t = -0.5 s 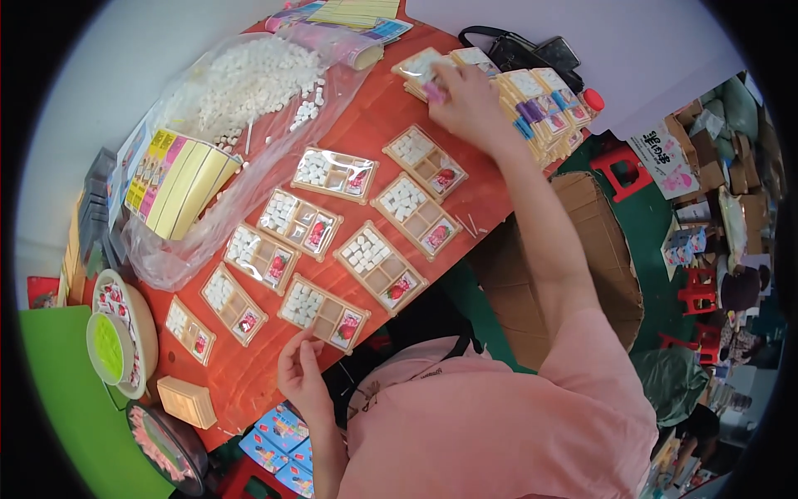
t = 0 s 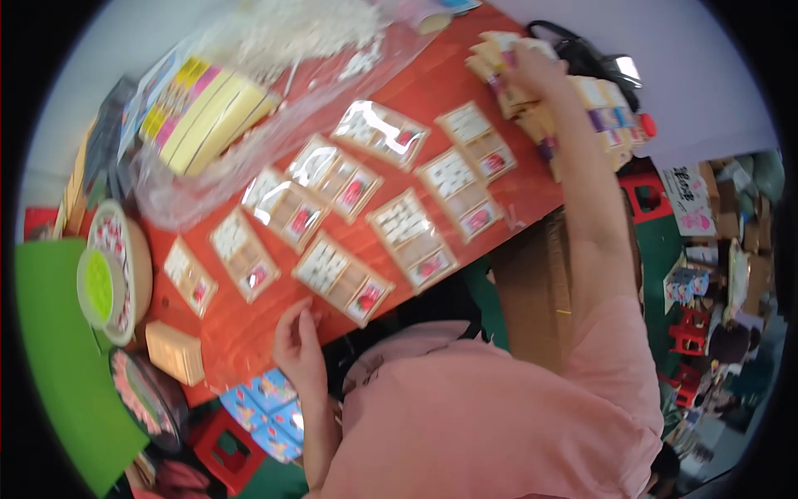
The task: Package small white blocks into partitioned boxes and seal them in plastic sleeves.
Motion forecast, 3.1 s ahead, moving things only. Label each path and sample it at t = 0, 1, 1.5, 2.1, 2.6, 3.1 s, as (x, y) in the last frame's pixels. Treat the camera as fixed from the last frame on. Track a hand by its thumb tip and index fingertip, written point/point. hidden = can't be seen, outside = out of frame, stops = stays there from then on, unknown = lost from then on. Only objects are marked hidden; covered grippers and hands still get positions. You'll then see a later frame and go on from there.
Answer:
yellow and pink sticker sheet: (202, 112) (202, 112) (202, 112) (202, 112) (185, 102) (174, 108)
left hand: (304, 312)/(305, 300) (173, 323)/(167, 323) (165, 322)/(157, 323) (165, 263)/(168, 257) (180, 137)/(183, 132) (176, 140)/(177, 137)
right hand: (505, 71)/(516, 49) (236, 293)/(223, 282) (253, 325)/(238, 319) (196, 141)/(193, 135) (176, 132)/(177, 126) (182, 130)/(181, 127)

